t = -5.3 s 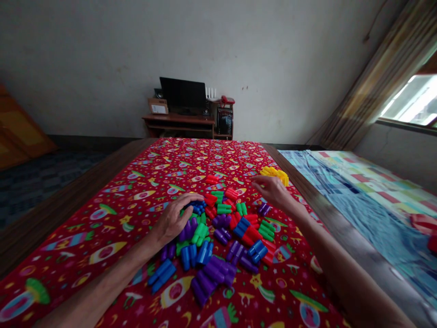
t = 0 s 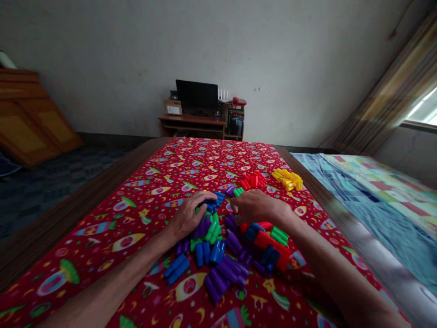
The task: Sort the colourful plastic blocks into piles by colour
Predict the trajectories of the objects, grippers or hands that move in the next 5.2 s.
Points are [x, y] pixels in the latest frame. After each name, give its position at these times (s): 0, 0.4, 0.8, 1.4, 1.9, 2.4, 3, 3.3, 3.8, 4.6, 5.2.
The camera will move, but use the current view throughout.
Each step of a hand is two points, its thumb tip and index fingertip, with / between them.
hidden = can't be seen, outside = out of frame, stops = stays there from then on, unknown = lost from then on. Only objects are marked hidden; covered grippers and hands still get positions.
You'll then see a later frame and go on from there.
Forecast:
red plastic block: [244, 225] [242, 201] [251, 190] [249, 191] [248, 192] [264, 171] hidden hidden hidden hidden hidden
red plastic block: [265, 225] [265, 225] [265, 225] [265, 225] [265, 225] [265, 225] [265, 225] [265, 225] [265, 225] [264, 222] [260, 183]
right hand: [238, 223]/[234, 214] [239, 206]/[237, 205] [264, 175]/[262, 177] [247, 210]/[239, 201] [249, 198]/[243, 188] [270, 174]/[265, 172] [254, 184]/[263, 170] [247, 184]/[251, 170] [241, 178]/[243, 170] [275, 232]/[264, 219] [257, 180]/[261, 187]

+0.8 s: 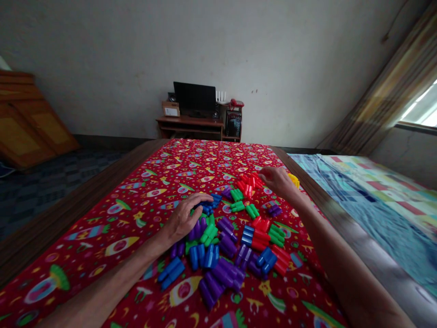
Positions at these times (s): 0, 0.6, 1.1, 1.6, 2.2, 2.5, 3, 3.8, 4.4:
red plastic block: [248, 191] [246, 193] [245, 193] [261, 172] hidden hidden hidden hidden hidden
red plastic block: [260, 224] [260, 224] [260, 224] [260, 224] [260, 224] [260, 224] [260, 224] [261, 223] [257, 184]
right hand: [261, 176]/[259, 178] [244, 211]/[236, 203] [246, 200]/[240, 190] [267, 176]/[263, 173] [251, 185]/[260, 172] [245, 186]/[248, 172] [239, 179]/[240, 171] [272, 234]/[262, 221] [254, 181]/[258, 189]

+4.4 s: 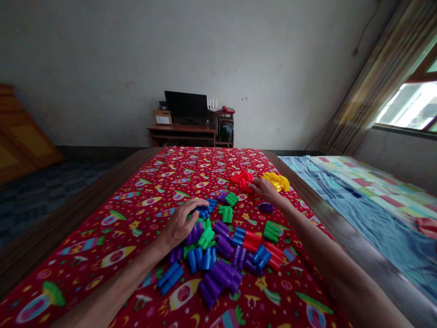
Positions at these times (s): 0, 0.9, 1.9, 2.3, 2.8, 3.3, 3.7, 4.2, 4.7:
red plastic block: [274, 255] [270, 228] hidden hidden hidden hidden hidden hidden hidden
red plastic block: [252, 241] [252, 241] [248, 237] [251, 212] [224, 210] [254, 176] [252, 180] [249, 181] hidden
blue plastic block: [239, 237] [239, 237] [237, 235] [241, 211] [212, 210] [210, 216] stops
purple plastic block: [266, 208] [266, 208] [266, 208] [266, 208] [266, 208] [266, 208] [266, 208] [266, 208] [283, 200]
left hand: [200, 210]/[209, 207] [200, 210]/[210, 207] [200, 210]/[209, 208] [200, 210]/[208, 208] [212, 218]/[214, 203] [217, 219]/[215, 211] stops
right hand: [248, 184]/[252, 191] [271, 234]/[258, 226] [247, 248]/[235, 232] [250, 212]/[236, 201] [224, 209]/[217, 204] [253, 176]/[254, 172] [255, 179]/[253, 180] [260, 184]/[256, 185] [282, 205]/[277, 200]

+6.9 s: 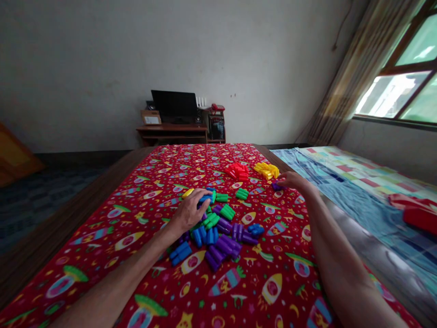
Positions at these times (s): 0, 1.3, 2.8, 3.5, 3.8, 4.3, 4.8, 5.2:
purple plastic block: [218, 210] [221, 205] [249, 202] hidden hidden hidden hidden hidden
purple plastic block: [225, 226] hidden [211, 200] [219, 204] [237, 198] [279, 189] [282, 191] hidden
purple plastic block: hidden [224, 227] [224, 227] [224, 227] [224, 227] [223, 229] [228, 220] [247, 192]
left hand: [209, 199]/[213, 196] [208, 198]/[214, 197] [211, 199]/[208, 202] [214, 202]/[215, 201] [222, 206]/[224, 206] [217, 229]/[222, 225] [225, 224]/[226, 218] [226, 219]/[227, 207]
right hand: [279, 184]/[277, 181] [218, 214]/[221, 209] [251, 208]/[249, 204] [226, 211]/[226, 210] [238, 196]/[239, 201] [284, 186]/[290, 196] [233, 210]/[229, 210] [248, 193]/[244, 191]

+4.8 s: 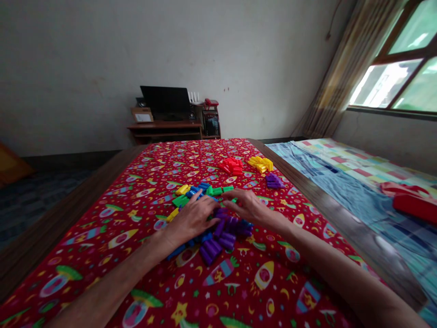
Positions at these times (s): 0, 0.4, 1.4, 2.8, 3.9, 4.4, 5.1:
purple plastic block: [231, 224] [231, 224] [227, 211] hidden hidden hidden hidden
purple plastic block: [221, 214] [240, 186] hidden hidden hidden hidden hidden
purple plastic block: [227, 241] [227, 241] [227, 241] [227, 241] [222, 211] [267, 180] hidden
purple plastic block: [244, 231] [244, 231] [244, 231] [244, 231] [244, 231] [234, 225] [219, 216]
left hand: [218, 218]/[220, 212] [220, 213]/[221, 202] [225, 216]/[223, 206] [227, 203]/[221, 191] [228, 208]/[222, 197] [243, 244]/[255, 233] [221, 203]/[221, 192]
right hand: [225, 204]/[222, 204] [241, 187]/[237, 185] [228, 214]/[218, 207] [226, 208]/[218, 203] [230, 206]/[219, 200] [265, 181]/[258, 180] [228, 213]/[222, 206]

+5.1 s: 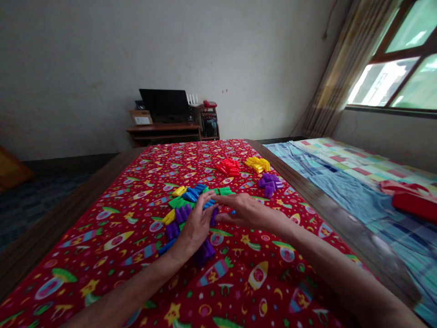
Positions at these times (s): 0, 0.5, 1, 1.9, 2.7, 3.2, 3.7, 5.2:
purple plastic block: [214, 217] [221, 265] [213, 262] [268, 178] hidden hidden hidden hidden
purple plastic block: [205, 252] [205, 252] [201, 258] [217, 210] [232, 205] [264, 192] hidden hidden
purple plastic block: [183, 214] [183, 214] [183, 214] [183, 214] [183, 214] [183, 214] [183, 214] [270, 178]
left hand: [216, 204]/[216, 193] [211, 203]/[218, 198] [197, 267]/[212, 248] [217, 217]/[219, 200] [225, 219]/[229, 207] [199, 203]/[205, 201] [186, 208]/[184, 198] unknown
right hand: [222, 214]/[216, 207] [229, 217]/[221, 215] [219, 262]/[219, 257] [268, 181]/[269, 186] [236, 206]/[230, 204] [265, 185]/[262, 189] [243, 195]/[245, 201] [272, 172]/[273, 177]

